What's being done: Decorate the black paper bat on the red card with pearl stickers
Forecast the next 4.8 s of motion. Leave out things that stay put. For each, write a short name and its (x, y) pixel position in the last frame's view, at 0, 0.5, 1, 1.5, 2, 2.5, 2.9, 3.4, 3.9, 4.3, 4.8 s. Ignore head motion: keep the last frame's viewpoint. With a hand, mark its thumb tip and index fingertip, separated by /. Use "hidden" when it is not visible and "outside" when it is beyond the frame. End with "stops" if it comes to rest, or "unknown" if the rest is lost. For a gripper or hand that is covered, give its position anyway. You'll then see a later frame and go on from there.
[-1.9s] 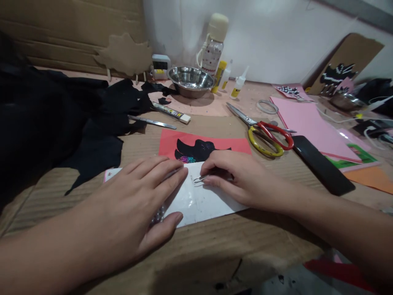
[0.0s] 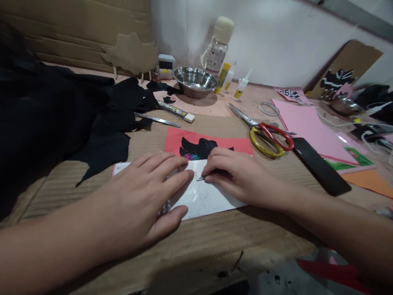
small metal tweezers: (205, 177) (206, 177) (204, 178) (206, 185) (211, 207) (211, 180) (209, 181) (206, 181) (206, 180) (209, 181) (216, 180)
left hand: (185, 202)/(192, 177) (184, 201)/(192, 177) (185, 201)/(192, 178) (184, 201)/(192, 179) (184, 202)/(191, 181) (184, 201)/(192, 179) (184, 201)/(191, 185) (183, 201)/(190, 184) (185, 201)/(190, 183) (185, 201)/(190, 184) (185, 200)/(188, 186)
right hand: (206, 175)/(203, 178) (207, 176)/(204, 177) (206, 175)/(203, 180) (209, 182)/(209, 187) (215, 202)/(214, 209) (212, 181)/(209, 185) (211, 180)/(209, 182) (207, 181)/(207, 184) (206, 180)/(207, 182) (210, 178)/(211, 182) (212, 184)/(211, 183)

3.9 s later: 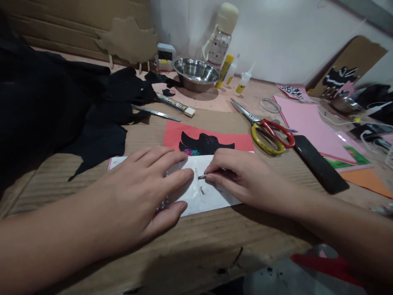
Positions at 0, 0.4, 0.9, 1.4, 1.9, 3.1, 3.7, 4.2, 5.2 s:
small metal tweezers: (206, 176) (210, 177) (217, 176) (217, 180) (215, 179) (223, 146) (226, 128) hidden hidden
pearl sticker sheet: (193, 188) (193, 188) (193, 188) (193, 188) (193, 188) (203, 187) (200, 186) (197, 185) (198, 184)
utility knife with white end: (177, 105) (177, 105) (177, 105) (177, 105) (177, 105) (177, 105) (177, 105) (172, 101) (252, 102)
thin metal blade: (157, 114) (157, 114) (157, 114) (157, 114) (157, 114) (157, 114) (157, 114) (157, 114) (176, 104)
left hand: (184, 197)/(190, 179) (184, 197)/(189, 180) (184, 196)/(187, 182) (184, 196)/(188, 182) (184, 196)/(190, 181) (182, 194)/(187, 180) (179, 172)/(182, 172) (176, 173)/(182, 173) (175, 174)/(183, 172)
right hand: (206, 176)/(207, 178) (210, 174)/(211, 178) (212, 181)/(212, 179) (214, 183)/(213, 182) (212, 182)/(212, 181) (227, 145)/(220, 147) (227, 126)/(220, 124) (179, 109)/(182, 102) (182, 119)/(185, 109)

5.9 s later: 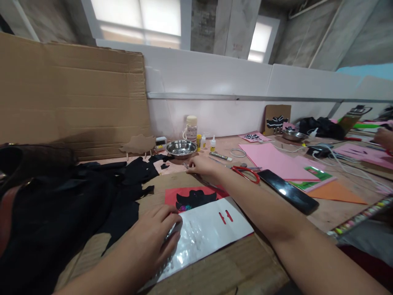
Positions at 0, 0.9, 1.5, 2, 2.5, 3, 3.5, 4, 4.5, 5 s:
pearl sticker sheet: (198, 234) (198, 235) (194, 237) (195, 235) (186, 245) stops
steel bowl of pearls: (181, 150) (180, 150) (147, 183) (142, 191) (147, 189) (147, 194) (148, 192) (147, 190) (143, 192) (141, 193)
tiny pearl sticker: hidden hidden hidden hidden hidden hidden hidden (157, 190) (159, 190) (182, 199)
left hand: (176, 230)/(182, 227) (177, 230)/(183, 227) (178, 234)/(182, 225) (175, 236)/(182, 232) (138, 191)/(135, 193) (123, 185)/(134, 174) (123, 184)/(136, 170) (122, 186)/(130, 179) (123, 178)/(120, 167) (188, 198)/(194, 196)
right hand: (188, 169)/(189, 164) (188, 163)/(186, 155) (169, 188)/(167, 190) (174, 182)/(174, 181) (163, 215)/(162, 215) (159, 200)/(154, 200) (155, 198)/(154, 199) (158, 193)/(154, 195) (160, 194)/(161, 194) (183, 206)/(177, 207)

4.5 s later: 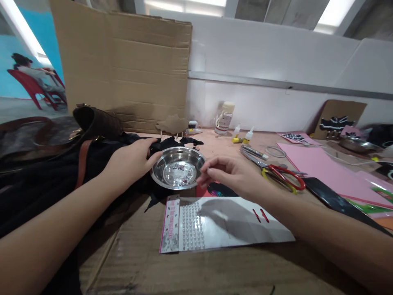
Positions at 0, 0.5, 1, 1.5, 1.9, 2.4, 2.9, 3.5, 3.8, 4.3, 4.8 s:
tiny pearl sticker: (202, 170) (230, 185) (221, 192) (224, 204) (224, 202) (226, 203) (226, 204) (225, 205) (225, 205) (226, 203) (227, 197)
left hand: (164, 152)/(160, 142) (235, 185)/(236, 185) (223, 193)/(221, 203) (225, 208)/(226, 209) (227, 209)/(228, 205) (228, 208)/(229, 210) (227, 212)/(230, 211) (228, 211)/(230, 212) (229, 211)/(228, 212) (227, 213)/(224, 216) (225, 202)/(223, 205)
right hand: (204, 174)/(203, 174) (232, 191)/(223, 191) (222, 195)/(209, 187) (225, 205)/(219, 204) (226, 202)/(221, 204) (228, 204)/(224, 204) (229, 206)/(225, 208) (229, 207)/(224, 209) (228, 206)/(222, 208) (227, 206)/(228, 205) (225, 198)/(226, 196)

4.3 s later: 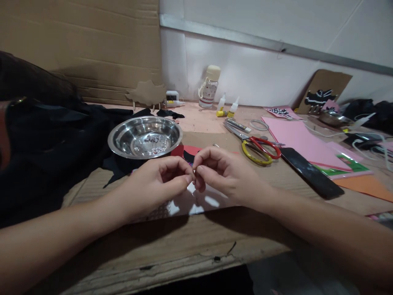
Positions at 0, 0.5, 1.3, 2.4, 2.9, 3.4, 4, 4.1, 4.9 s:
left hand: (194, 181)/(192, 184) (193, 171)/(193, 174) (198, 174)/(198, 177) (190, 178)/(196, 187) (193, 180)/(198, 192) (191, 179)/(196, 190) (188, 178)/(191, 191) (189, 179)/(193, 191) (188, 178)/(192, 186)
right hand: (194, 173)/(195, 172) (193, 166)/(195, 164) (192, 169)/(194, 166) (192, 178)/(195, 173) (194, 176)/(197, 174) (197, 170)/(192, 171) (191, 183)/(190, 174) (191, 182)/(190, 175) (187, 182)/(190, 176)

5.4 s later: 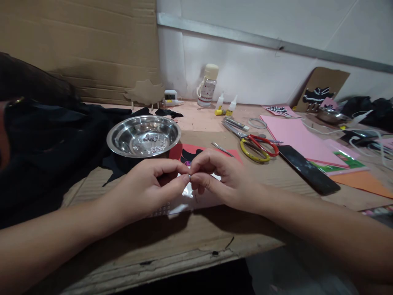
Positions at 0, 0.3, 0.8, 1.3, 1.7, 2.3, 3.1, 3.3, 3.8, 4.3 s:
left hand: (189, 178)/(194, 187) (188, 180)/(193, 187) (186, 176)/(189, 181) (187, 175)/(193, 179) (190, 175)/(195, 185) (186, 178)/(186, 192) (191, 181)/(188, 192) (192, 180)/(193, 192) (188, 179)/(190, 194) (187, 180)/(188, 193)

